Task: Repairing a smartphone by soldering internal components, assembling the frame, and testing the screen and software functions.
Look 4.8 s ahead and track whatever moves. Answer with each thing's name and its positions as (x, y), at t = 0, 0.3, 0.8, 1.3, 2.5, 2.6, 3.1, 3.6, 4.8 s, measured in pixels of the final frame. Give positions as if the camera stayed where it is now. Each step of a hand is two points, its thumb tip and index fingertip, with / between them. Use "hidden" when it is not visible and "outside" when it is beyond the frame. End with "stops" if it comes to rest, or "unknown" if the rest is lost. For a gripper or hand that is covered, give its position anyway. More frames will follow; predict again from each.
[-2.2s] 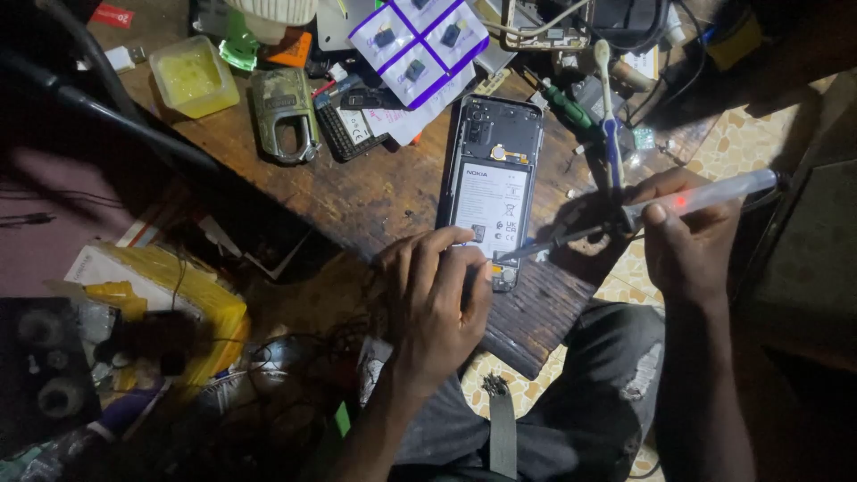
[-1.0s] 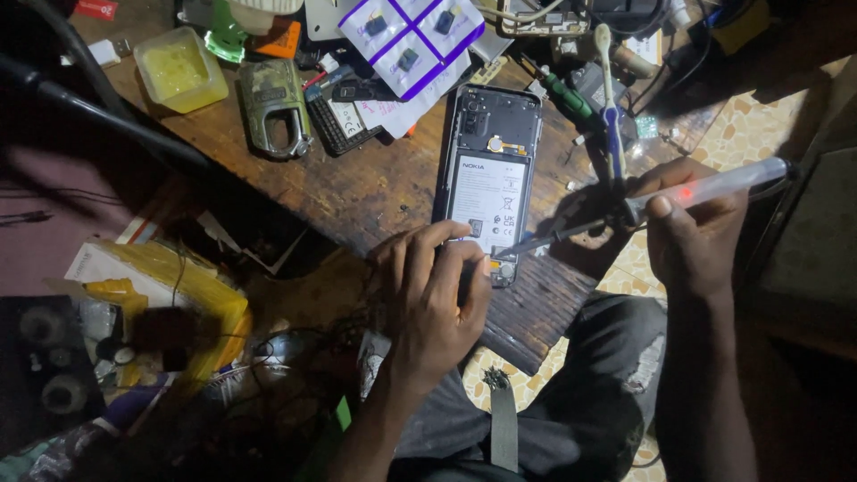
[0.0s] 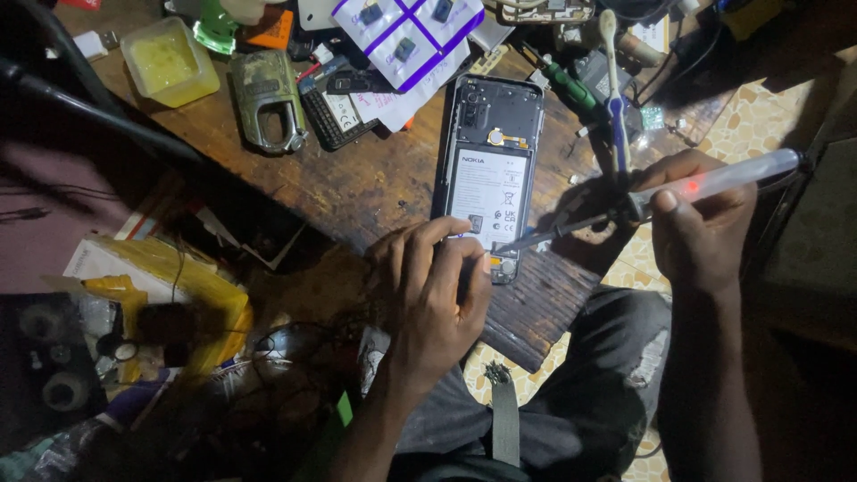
soldering iron with translucent handle: (667, 194) (669, 194) (669, 194) (669, 193) (669, 192) (669, 193) (677, 192) (714, 217) (545, 235)
right hand: (661, 199)/(654, 195) (665, 198)/(656, 194) (662, 200)/(656, 195) (663, 199)/(658, 194) (662, 196)/(655, 191) (663, 198)/(657, 196) (671, 193)/(664, 191) (739, 227)/(727, 203) (518, 274)/(525, 256)

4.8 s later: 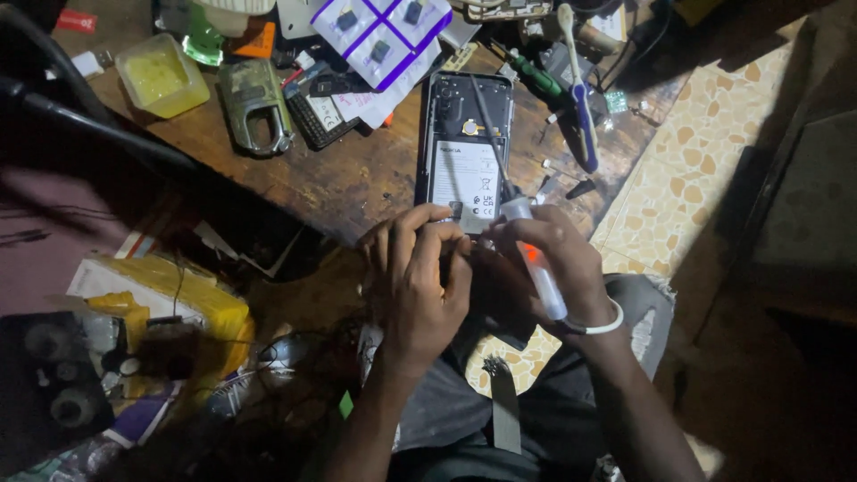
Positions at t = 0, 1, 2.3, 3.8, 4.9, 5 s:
soldering iron with translucent handle: (518, 217) (512, 205) (483, 215) (534, 220) (610, 148) (611, 146)
right hand: (497, 256)/(501, 237) (503, 237)/(498, 222) (474, 249)/(465, 232) (511, 250)/(524, 215) (608, 142)/(595, 155) (612, 139)/(592, 151)

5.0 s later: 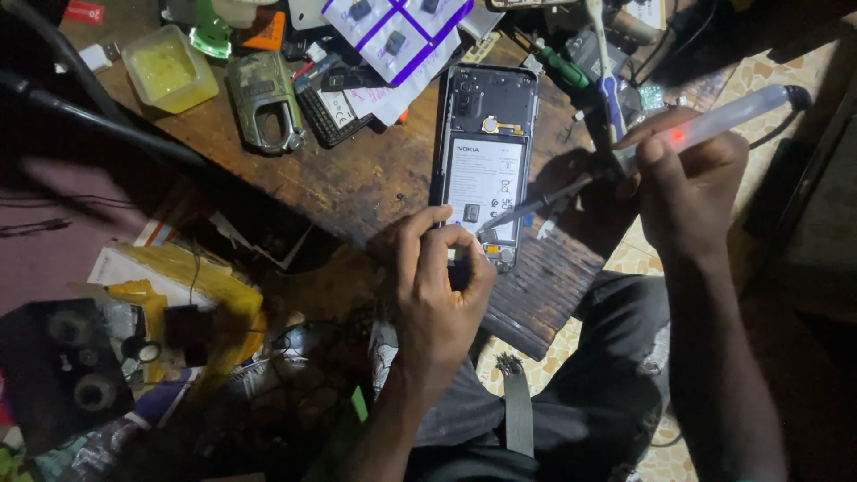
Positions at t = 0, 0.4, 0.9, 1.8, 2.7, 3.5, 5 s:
soldering iron with translucent handle: (648, 150) (646, 151) (613, 213) (538, 222) (680, 193) (615, 101) (614, 103)
right hand: (650, 142)/(625, 154) (644, 147)/(629, 161) (620, 271)/(607, 254) (531, 263)/(526, 240) (665, 204)/(687, 168) (621, 95)/(593, 114) (615, 100)/(593, 114)

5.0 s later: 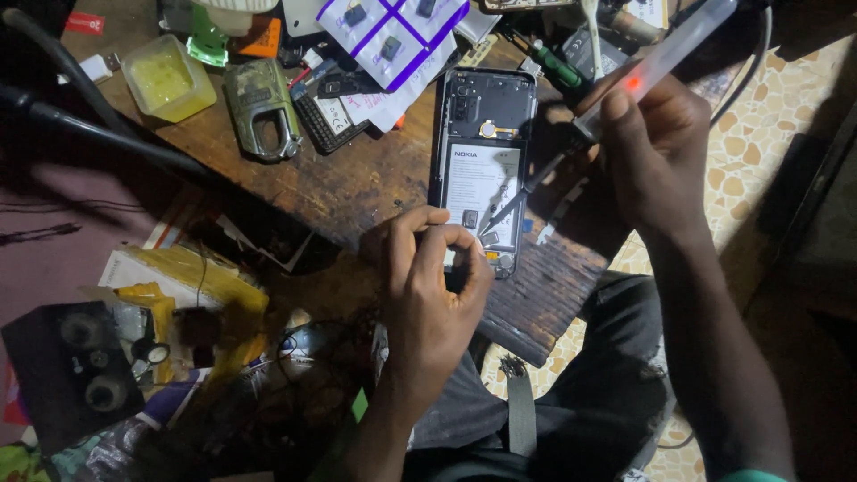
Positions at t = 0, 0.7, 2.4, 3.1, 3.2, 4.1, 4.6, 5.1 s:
soldering iron with translucent handle: (609, 107) (607, 108) hidden outside hidden hidden hidden hidden
opened Nokia smartphone: (483, 173) (485, 174) (461, 196) (483, 184) (506, 198) (470, 184) (460, 192) (467, 187)
left hand: (468, 246)/(468, 247) (468, 246)/(468, 246) (431, 265)/(437, 248) (447, 201)/(439, 188) (436, 189)/(424, 182) (380, 190)/(378, 178) (391, 221)/(386, 213) (394, 212)/(395, 203)
right hand: (611, 103)/(590, 117) (612, 107)/(590, 118) outside (524, 261)/(554, 218) (513, 267)/(562, 216) (410, 258)/(522, 201) (413, 241)/(535, 175) (430, 231)/(538, 176)

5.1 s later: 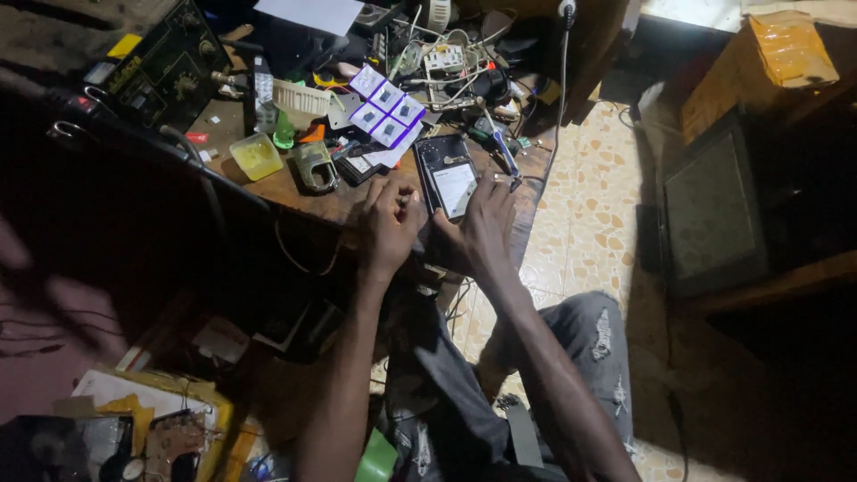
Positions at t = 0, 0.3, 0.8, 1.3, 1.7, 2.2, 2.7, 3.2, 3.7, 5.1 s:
opened Nokia smartphone: (451, 181) (457, 177) (462, 195) (481, 239) (509, 255) (512, 261) (511, 260) (511, 267) (514, 268) (528, 270)
left hand: (415, 196)/(414, 192) (403, 187)/(402, 182) (439, 218)/(414, 183) (436, 228)/(503, 201) (458, 244)/(540, 228) (461, 246)/(541, 230) (468, 269)/(534, 227) (464, 261)/(535, 227) (471, 263)/(538, 229) (490, 271)/(555, 236)
right hand: (433, 214)/(487, 167) (443, 212)/(492, 164) (458, 242)/(507, 177) (557, 290)/(553, 265) (553, 309)/(544, 282) (572, 321)/(558, 293) (546, 321)/(553, 305) (563, 344)/(549, 329) (567, 349)/(557, 328) (567, 359)/(598, 298)

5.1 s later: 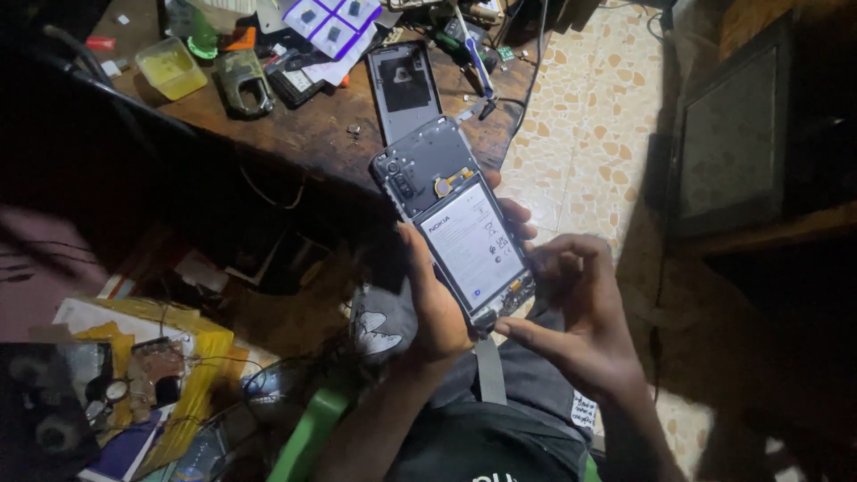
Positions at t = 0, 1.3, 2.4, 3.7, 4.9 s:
opened Nokia smartphone: (454, 225) (504, 244) (505, 251) (309, 250) (281, 233)
left hand: (402, 226)/(494, 181) (451, 224)/(540, 213) (460, 235)/(536, 221) (253, 259)/(348, 215) (224, 242)/(308, 202)
right hand: (499, 326)/(544, 257) (511, 339)/(507, 326) (516, 348)/(515, 342) (449, 180)/(443, 163) (370, 148)/(371, 125)

